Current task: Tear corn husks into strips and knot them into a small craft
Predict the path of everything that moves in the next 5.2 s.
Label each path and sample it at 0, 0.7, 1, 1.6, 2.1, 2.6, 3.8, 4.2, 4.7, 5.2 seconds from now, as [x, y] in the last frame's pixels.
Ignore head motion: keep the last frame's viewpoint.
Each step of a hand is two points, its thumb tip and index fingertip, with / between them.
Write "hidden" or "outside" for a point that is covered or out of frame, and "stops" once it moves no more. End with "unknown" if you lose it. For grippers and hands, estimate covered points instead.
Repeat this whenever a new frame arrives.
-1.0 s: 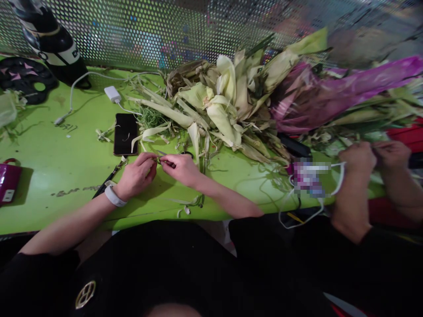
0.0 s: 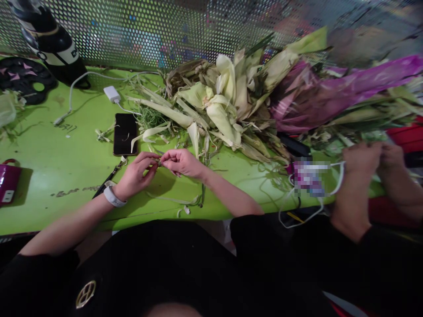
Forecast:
left hand: [156, 167]/[159, 168] [154, 162]/[154, 160] [158, 164]/[157, 168] [156, 162]/[154, 166] [156, 165]/[155, 168] [157, 165]/[155, 169] [163, 173]/[162, 176] [156, 164]/[157, 164] [154, 163]/[155, 162] [156, 166]/[159, 168]
right hand: [161, 165]/[162, 165] [159, 161]/[159, 162] [161, 166]/[159, 166] [156, 168]/[154, 167] [163, 161]/[160, 159] [165, 150]/[173, 159] [165, 150]/[170, 157] [157, 168]/[161, 173] [154, 163]/[159, 172] [159, 163]/[163, 172]

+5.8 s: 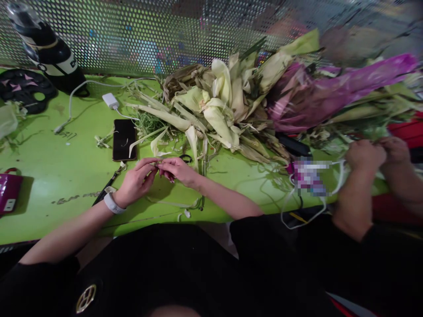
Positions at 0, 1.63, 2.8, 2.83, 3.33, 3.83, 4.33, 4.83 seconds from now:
small knotted corn husk strip: [158, 164] [179, 194] [161, 146] [160, 144] [162, 150] [163, 156] [163, 156] [160, 155]
left hand: [154, 172]/[158, 173] [166, 208]/[186, 206] [158, 145]/[155, 148] [158, 146]/[155, 149] [162, 158]/[162, 163] [159, 164]/[161, 168] [161, 158]/[160, 161] [157, 155]/[159, 158]
right hand: [155, 166]/[160, 175] [168, 207]/[175, 210] [162, 143]/[168, 156] [162, 142]/[168, 156] [158, 143]/[166, 151] [158, 150]/[165, 156] [167, 134]/[168, 144] [162, 163]/[160, 164]

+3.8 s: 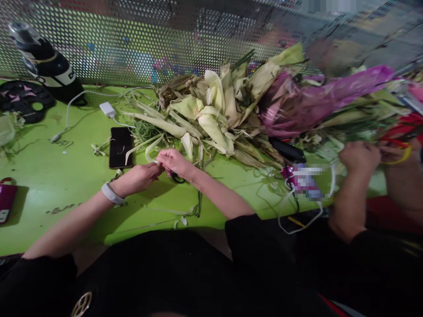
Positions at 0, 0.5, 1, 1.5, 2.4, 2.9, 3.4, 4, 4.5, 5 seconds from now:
left hand: [155, 172]/[157, 176] [157, 165]/[156, 168] [153, 163]/[155, 165] [154, 167]/[155, 170] [158, 173]/[158, 175] [162, 177]/[158, 178] [162, 172]/[158, 171] [162, 168]/[159, 170] [161, 169]/[158, 171] [159, 165]/[157, 168]
right hand: [154, 158]/[161, 164] [162, 142]/[163, 152] [158, 170]/[156, 172] [162, 166]/[162, 172] [162, 164]/[161, 166] [160, 165]/[158, 168] [159, 166]/[158, 169] [159, 164]/[160, 165] [165, 168]/[167, 169] [168, 170]/[171, 171]

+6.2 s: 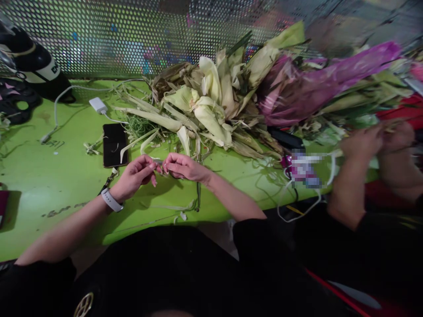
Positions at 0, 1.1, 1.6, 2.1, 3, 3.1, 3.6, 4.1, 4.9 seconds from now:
left hand: [158, 166]/[154, 169] [165, 180]/[161, 180] [162, 175]/[158, 178] [161, 173]/[158, 174] [159, 172]/[158, 167] [158, 172]/[158, 167] [157, 173]/[157, 169] [155, 174]/[158, 169] [156, 166]/[155, 161]
right hand: [165, 167]/[166, 170] [158, 171]/[162, 172] [165, 173]/[163, 175] [164, 174]/[160, 174] [162, 180]/[158, 174] [162, 179]/[157, 174] [162, 177]/[158, 173] [162, 169]/[157, 167] [172, 164]/[173, 166]

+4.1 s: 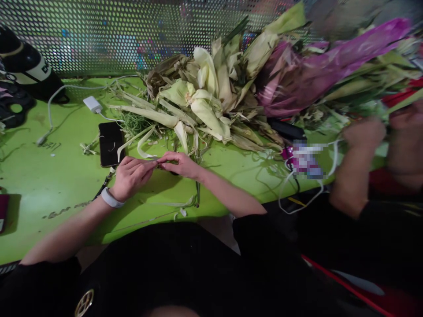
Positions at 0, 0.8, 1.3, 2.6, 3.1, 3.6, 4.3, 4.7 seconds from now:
left hand: [152, 172]/[155, 166] [153, 164]/[152, 158] [158, 169]/[161, 161] [155, 164]/[154, 167] [152, 163]/[150, 172] [153, 160]/[153, 163] [154, 162]/[150, 172] [157, 167]/[160, 165]
right hand: [159, 167]/[155, 165] [169, 161]/[171, 163] [168, 162]/[169, 164] [163, 162]/[165, 164] [165, 158]/[169, 161] [162, 164]/[166, 168] [158, 171]/[164, 174] [163, 151]/[168, 157]

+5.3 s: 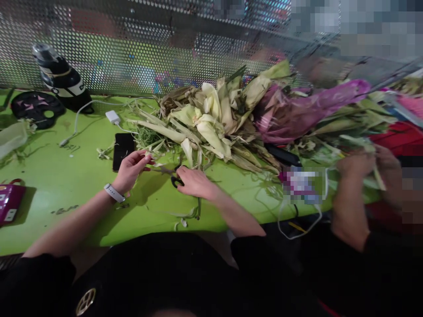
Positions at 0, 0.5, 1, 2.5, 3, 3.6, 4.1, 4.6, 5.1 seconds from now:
black-handled scissors: [171, 173] [173, 173] [180, 165] [170, 163] [171, 165] [172, 162] [172, 164] [173, 164] [177, 164]
right hand: [178, 185]/[178, 179] [181, 180]/[184, 173] [180, 173]/[183, 167] [172, 174]/[176, 166] [171, 175]/[176, 167] [174, 173]/[179, 166] [174, 173]/[179, 167] [174, 173]/[179, 168] [176, 170]/[179, 174]

